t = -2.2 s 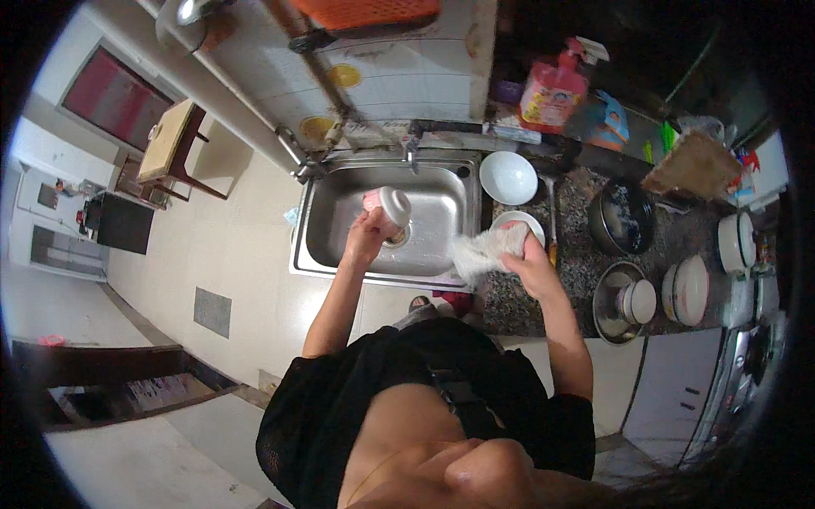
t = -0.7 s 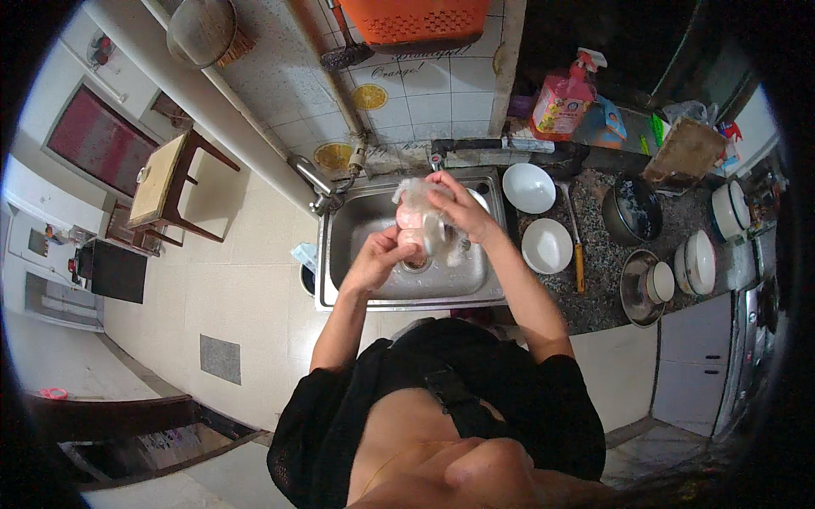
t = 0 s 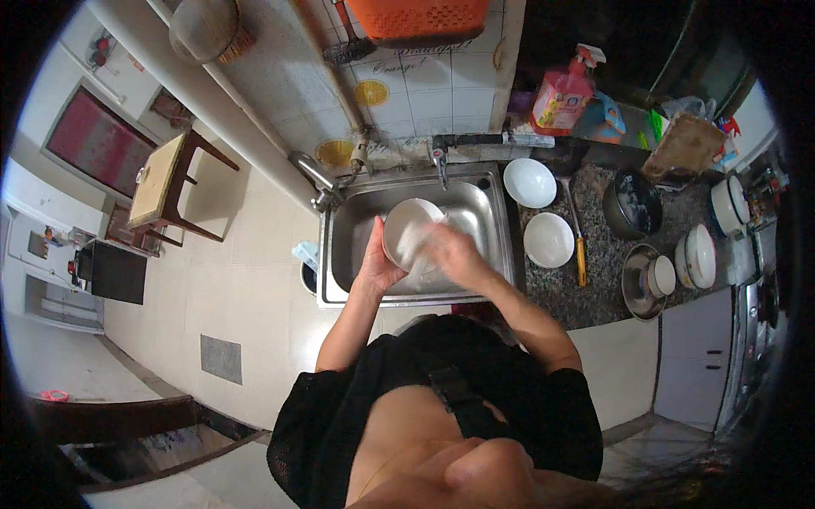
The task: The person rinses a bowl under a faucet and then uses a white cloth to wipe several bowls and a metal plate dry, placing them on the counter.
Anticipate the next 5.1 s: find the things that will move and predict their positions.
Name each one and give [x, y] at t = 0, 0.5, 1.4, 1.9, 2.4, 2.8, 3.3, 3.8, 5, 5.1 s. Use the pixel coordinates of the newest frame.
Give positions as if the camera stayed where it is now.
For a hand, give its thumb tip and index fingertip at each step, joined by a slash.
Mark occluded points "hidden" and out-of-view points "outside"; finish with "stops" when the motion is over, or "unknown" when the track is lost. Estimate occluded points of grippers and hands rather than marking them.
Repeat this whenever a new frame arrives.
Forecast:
small pink patterned bowl: [413, 232] [411, 232] [418, 254] [428, 227] [536, 248] [643, 277] [669, 270] [664, 275] stops
white cloth: [415, 242] [422, 205] [446, 214] [438, 291] [519, 278] [640, 291] [657, 286] [673, 273] [430, 179] [432, 177]
white bowl with blue flower: [549, 239] [549, 239] [549, 239] [549, 239] [549, 239] [549, 239] [532, 242] [483, 235] [426, 222] [424, 219]
left hand: [372, 216]/[414, 213] [391, 221]/[410, 198] [390, 222]/[423, 224] [437, 240]/[429, 195] [520, 219]/[535, 233] [576, 271]/[570, 258] [520, 279]/[528, 268] [483, 255]/[480, 257] [426, 251]/[428, 239] [425, 247]/[427, 234]
right hand: [425, 244]/[420, 229] [424, 201]/[424, 183] [443, 253]/[422, 243] [441, 261]/[428, 238] [520, 294]/[526, 272] [636, 294]/[639, 288] [653, 295]/[665, 278] [672, 287]/[680, 275] [442, 163]/[411, 179] [447, 162]/[414, 179]

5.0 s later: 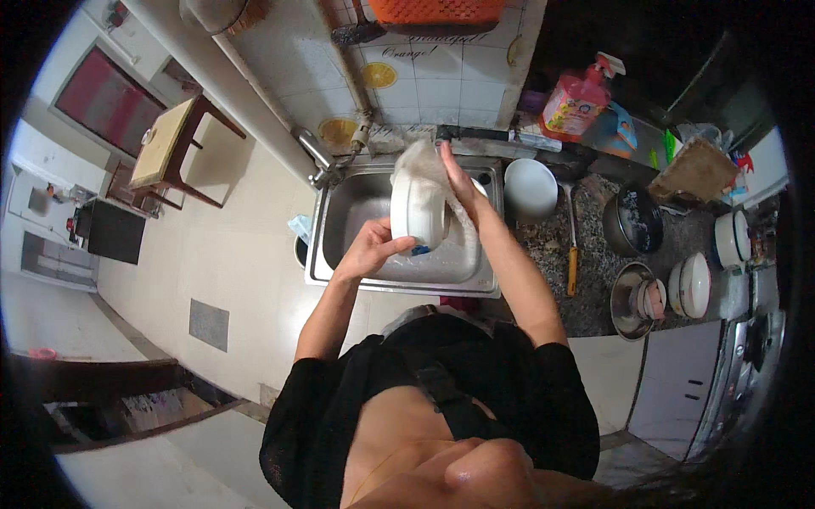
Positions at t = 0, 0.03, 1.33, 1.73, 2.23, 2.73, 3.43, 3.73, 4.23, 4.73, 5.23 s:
white cloth: [428, 168] [430, 167] [485, 213] [471, 225] [455, 204] [440, 180] [402, 218] [456, 207] [421, 241] [503, 340] [535, 359]
white bowl with blue flower: [418, 211] [416, 209] [438, 187] [416, 219] [427, 240] [425, 244] [423, 212] [419, 223] [443, 219] [529, 282] [567, 321]
left hand: [413, 241]/[417, 229] [412, 237]/[417, 224] [381, 200]/[401, 199] [387, 233]/[403, 215] [402, 239]/[418, 215] [397, 255]/[406, 204] [377, 207]/[399, 198] [384, 203]/[397, 192] [402, 200]/[408, 189] [498, 252]/[503, 252] [509, 227]/[505, 234]
right hand: [441, 153]/[408, 166] [447, 154]/[412, 166] [475, 204]/[466, 194] [492, 214]/[494, 200] [399, 207]/[401, 196] [424, 234]/[419, 229] [405, 205]/[411, 192] [429, 241]/[421, 235] [411, 224]/[404, 221] [532, 309]/[525, 305] [554, 346]/[547, 349]

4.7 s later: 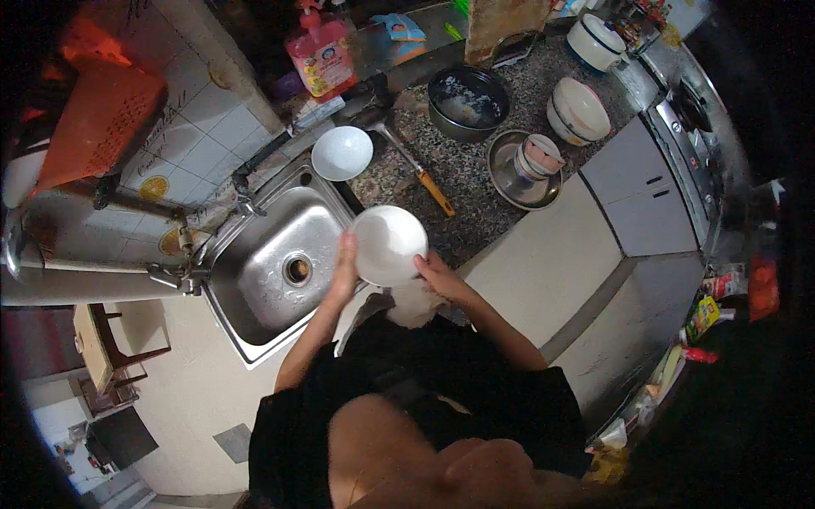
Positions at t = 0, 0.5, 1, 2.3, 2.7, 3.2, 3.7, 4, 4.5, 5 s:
white cloth: [414, 304] [465, 290] [445, 286] [247, 278] [258, 234] [285, 299] [269, 294] [234, 257] [295, 246] [292, 237]
white bowl with blue flower: [387, 246] [466, 237] [434, 236] stops
white bowl with orange flowers: [341, 153] [341, 153] [338, 160] [247, 298] [220, 285] [231, 282] [233, 270] [260, 294] [238, 301] [244, 283]
left hand: [344, 241]/[356, 232] [351, 203]/[356, 209] [334, 186]/[326, 177] [252, 317]/[241, 289] [234, 295]/[208, 277] [208, 297]/[217, 275] [241, 284]/[252, 265] [262, 284]/[274, 277] [272, 297]/[292, 292] [222, 301]/[233, 278]
right hand: [416, 260]/[411, 259] [477, 263]/[475, 269] [450, 256]/[450, 242] [238, 300]/[218, 291] [252, 249]/[244, 233] [257, 300]/[251, 293] [259, 301]/[244, 292] [218, 271]/[208, 254] [249, 244]/[240, 265] [263, 236]/[262, 234]

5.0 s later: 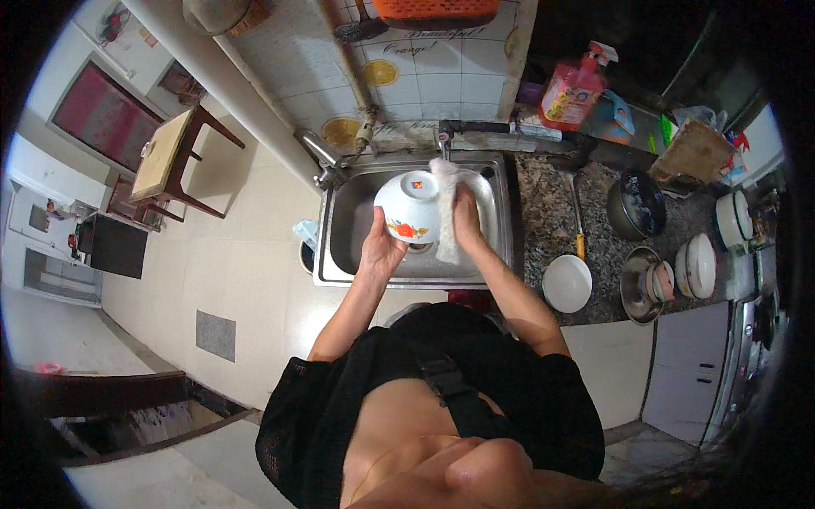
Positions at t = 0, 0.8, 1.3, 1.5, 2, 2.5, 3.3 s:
white cloth: [447, 207] [462, 238] [436, 267] [445, 223] [467, 215] [473, 237] [547, 209]
white bowl with orange flowers: [411, 209] [412, 216] [406, 222] [418, 225] [422, 223] [420, 234] [467, 275]
left hand: [371, 208]/[393, 198] [376, 216]/[396, 215] [385, 233]/[395, 224] [381, 217]/[402, 213] [387, 208]/[405, 208] [388, 220]/[405, 220] [434, 266]/[443, 264]
right hand: [447, 187]/[443, 185] [456, 179]/[434, 189] [427, 245]/[430, 243] [453, 181]/[459, 175] [433, 256]/[424, 241] [487, 183]/[491, 171] [572, 298]/[571, 301]

